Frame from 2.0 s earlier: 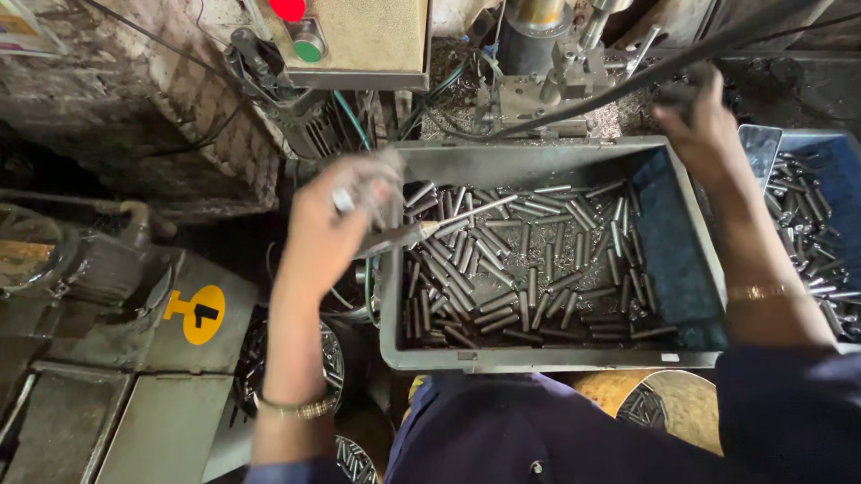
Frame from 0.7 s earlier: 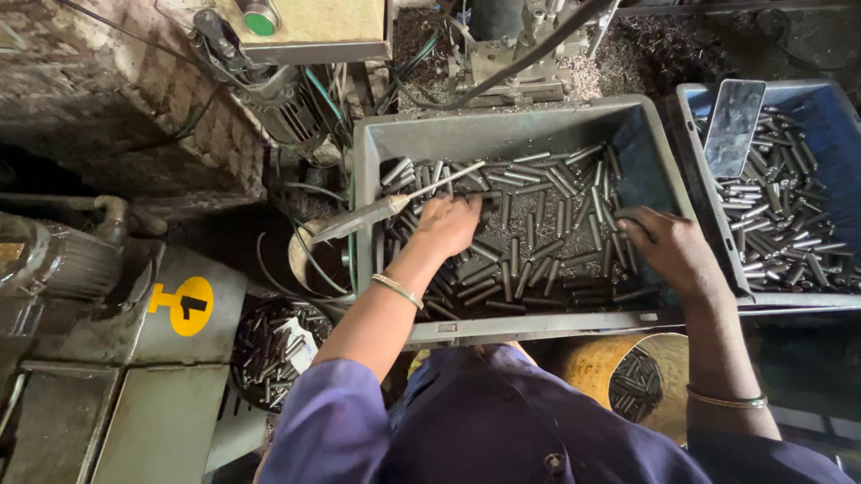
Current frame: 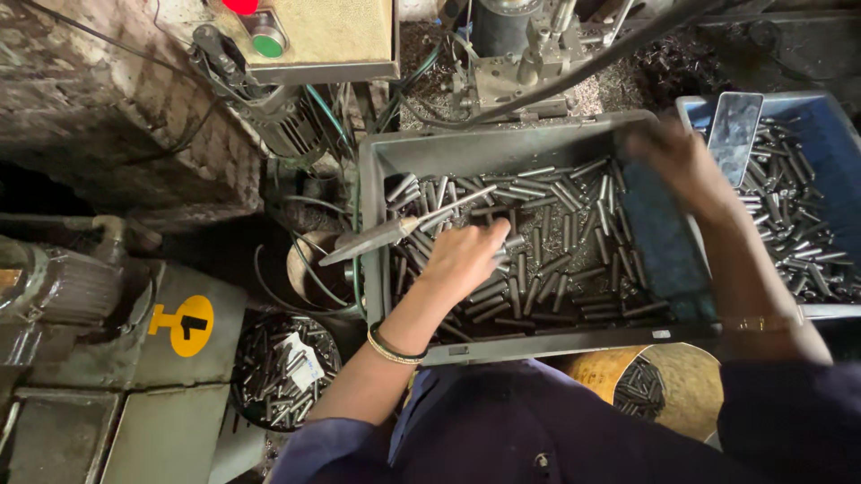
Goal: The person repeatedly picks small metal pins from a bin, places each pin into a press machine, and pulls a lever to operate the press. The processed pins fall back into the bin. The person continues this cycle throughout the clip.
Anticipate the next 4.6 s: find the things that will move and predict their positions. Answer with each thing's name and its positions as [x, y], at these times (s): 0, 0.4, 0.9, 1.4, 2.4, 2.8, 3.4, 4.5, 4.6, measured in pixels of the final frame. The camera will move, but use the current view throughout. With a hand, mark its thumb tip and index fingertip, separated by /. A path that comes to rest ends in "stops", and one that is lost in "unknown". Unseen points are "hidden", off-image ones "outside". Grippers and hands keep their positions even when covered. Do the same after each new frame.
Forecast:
metal vise T-handle: [619, 21] [614, 15] [614, 26] [607, 35] [610, 39] [611, 40] [611, 40] hidden hidden
handful of steel pins: [509, 242] [512, 239] [510, 228] [510, 229] [508, 234] [500, 229] [505, 222] [500, 270] [503, 272]
small steel pin: hidden hidden hidden hidden [564, 36] [628, 88] [815, 366] hidden hidden
small steel pin: hidden hidden hidden hidden hidden hidden [512, 217] [576, 30] [563, 35]
left hand: [496, 257]/[499, 229] [489, 248]/[502, 235] [491, 236]/[504, 222] [493, 235]/[502, 223] [491, 236]/[508, 225] [481, 239]/[496, 224] [518, 238]/[505, 208] [497, 270]/[507, 256] [500, 275]/[507, 260]
right hand: [634, 146]/[626, 130] outside outside [690, 7]/[654, 36] [566, 42]/[572, 33] [632, 41]/[626, 50] [794, 345]/[791, 339] [573, 35]/[592, 14] [563, 37]/[575, 27]

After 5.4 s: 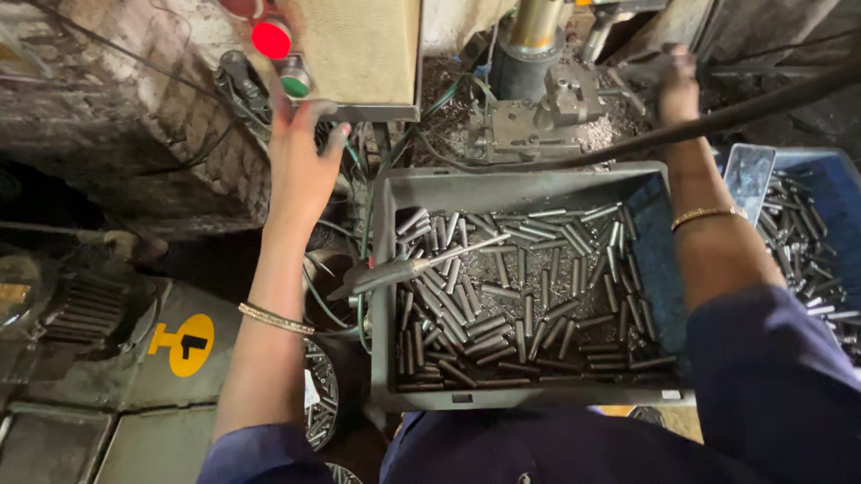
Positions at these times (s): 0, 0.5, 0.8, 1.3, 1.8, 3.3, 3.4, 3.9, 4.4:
metal vise T-handle: [624, 89] [639, 97] [661, 80] [624, 95] [633, 81] [618, 102] [618, 102] [618, 102] [635, 77]
handful of steel pins: hidden hidden hidden hidden hidden [491, 307] [494, 311] [508, 308] [510, 292]
left hand: [348, 128]/[332, 107] [368, 139]/[358, 130] [368, 142]/[361, 136] [353, 144]/[349, 141] [358, 154]/[350, 136] [479, 343]/[479, 330] [479, 346]/[477, 335] [487, 313]/[495, 297] [501, 309]/[505, 298]
right hand: [682, 33]/[652, 56] [666, 58]/[644, 69] [725, 39]/[746, 22] [614, 64]/[674, 37] [620, 87]/[656, 54] [646, 276]/[645, 263] [646, 278]/[646, 264] [647, 277]/[645, 262] [644, 71]/[649, 50]

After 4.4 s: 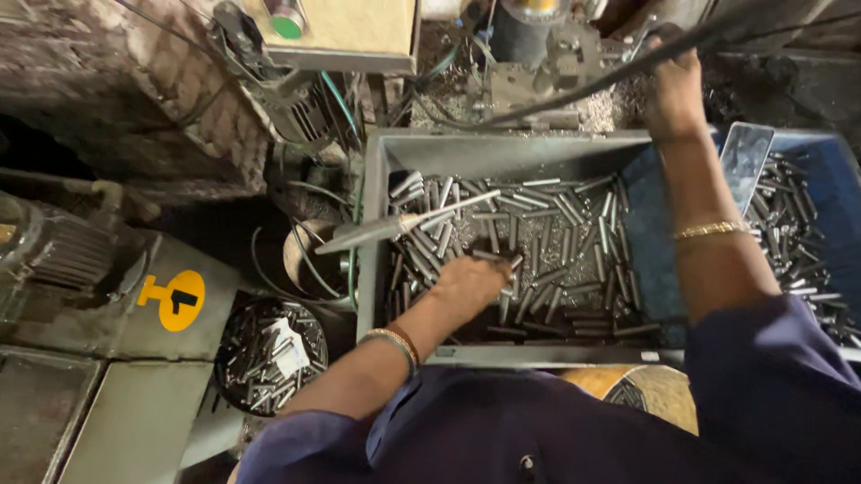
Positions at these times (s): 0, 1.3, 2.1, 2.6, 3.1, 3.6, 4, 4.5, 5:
metal vise T-handle: [639, 46] [632, 55] hidden hidden hidden [624, 51] [632, 62] [640, 72] [625, 63]
handful of steel pins: [500, 263] [506, 267] [503, 268] [503, 271] [505, 266] [492, 288] [498, 275] hidden hidden
small steel pin: [568, 44] [568, 44] [589, 48] [762, 319] hidden hidden hidden hidden hidden
small steel pin: hidden hidden hidden hidden [512, 262] [611, 101] [595, 46] [565, 56] [565, 56]
left hand: [491, 280]/[496, 270] [498, 288]/[506, 281] [491, 281]/[499, 277] [488, 283]/[510, 257] [498, 285]/[526, 221] [470, 283]/[492, 267] [476, 298]/[501, 279] [411, 173]/[413, 159] [340, 86]/[329, 61]
right hand: [648, 40]/[655, 20] [695, 5]/[669, 30] [601, 33]/[612, 30] [762, 319]/[751, 306] [626, 293]/[624, 268] [602, 102]/[616, 83] [598, 47]/[614, 31] [647, 31]/[634, 46] [680, 21]/[656, 41]

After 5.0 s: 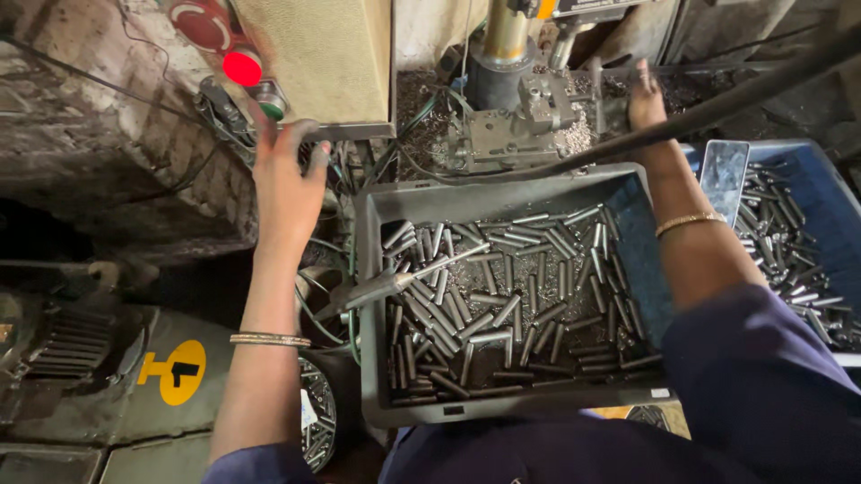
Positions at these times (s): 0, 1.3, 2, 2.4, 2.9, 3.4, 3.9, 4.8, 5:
handful of steel pins: hidden hidden hidden hidden [488, 295] [490, 298] [505, 286] stops
left hand: [326, 148]/[314, 127] [338, 160]/[329, 155] [475, 351]/[474, 324] [485, 337]/[477, 294] [474, 309]/[479, 293] [485, 300]/[488, 292] [496, 305]/[483, 287] [521, 316]/[504, 273] [526, 319]/[511, 280]
right hand: [644, 52]/[624, 71] [591, 79]/[600, 75] [652, 238]/[656, 214] [638, 261]/[643, 252] [638, 262]/[640, 251] [637, 263]/[639, 251] [634, 260]/[639, 245] [670, 48]/[643, 63] [663, 71]/[633, 95]

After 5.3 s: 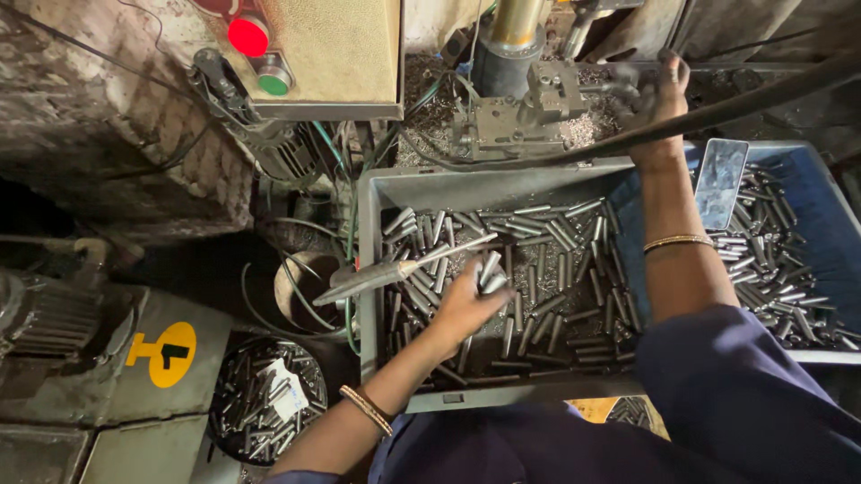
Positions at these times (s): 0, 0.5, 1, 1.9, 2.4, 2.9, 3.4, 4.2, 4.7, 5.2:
handful of steel pins: [491, 273] [504, 293] [508, 296] [507, 295] [495, 286] [508, 301] [496, 309] hidden hidden hidden
small steel pin: [548, 82] [548, 82] [548, 82] [632, 145] [771, 410] hidden hidden hidden hidden hidden
small steel pin: hidden hidden hidden hidden hidden [517, 295] [582, 84] [548, 82] stops
left hand: [514, 293]/[496, 261] [511, 307]/[503, 278] [513, 310]/[508, 280] [507, 309]/[501, 284] [509, 296]/[505, 262] [516, 318]/[519, 249] [493, 323]/[506, 305] [398, 207]/[401, 190] [340, 122]/[325, 102] [344, 133]/[337, 125]
right hand: [677, 63]/[658, 58] [647, 38]/[646, 36] [606, 41]/[617, 35] [646, 93]/[639, 125] [769, 409]/[766, 389] [534, 310]/[521, 276] [582, 93]/[596, 70] [620, 54]/[608, 47] [657, 39]/[630, 55] [657, 55]/[629, 81]

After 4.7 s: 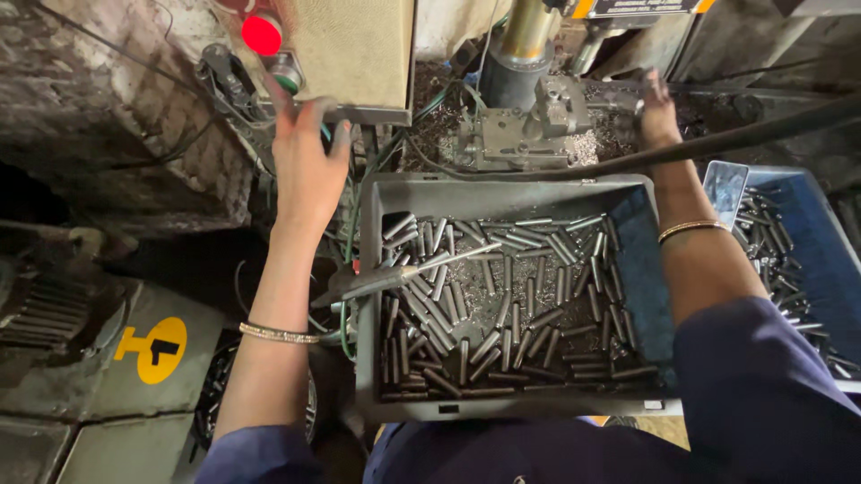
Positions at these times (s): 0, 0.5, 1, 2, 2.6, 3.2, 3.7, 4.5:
metal vise T-handle: [632, 105] [616, 105] [619, 96] [616, 126] [616, 126] [616, 126] [616, 126] [618, 105]
handful of steel pins: hidden hidden hidden hidden hidden [452, 275] [452, 303] [503, 274]
left hand: [346, 124]/[332, 103] [350, 135]/[343, 127] [353, 142]/[345, 136] [379, 240]/[381, 214] [446, 294]/[456, 289] [423, 307]/[442, 293] [431, 315]/[444, 289] [494, 301]/[486, 272]
right hand: [663, 60]/[636, 74] [663, 76]/[633, 99] [599, 89]/[657, 60] [637, 167]/[669, 128] [642, 293]/[648, 287] [638, 294]/[638, 286] [638, 295]/[639, 286] [640, 67]/[640, 61]

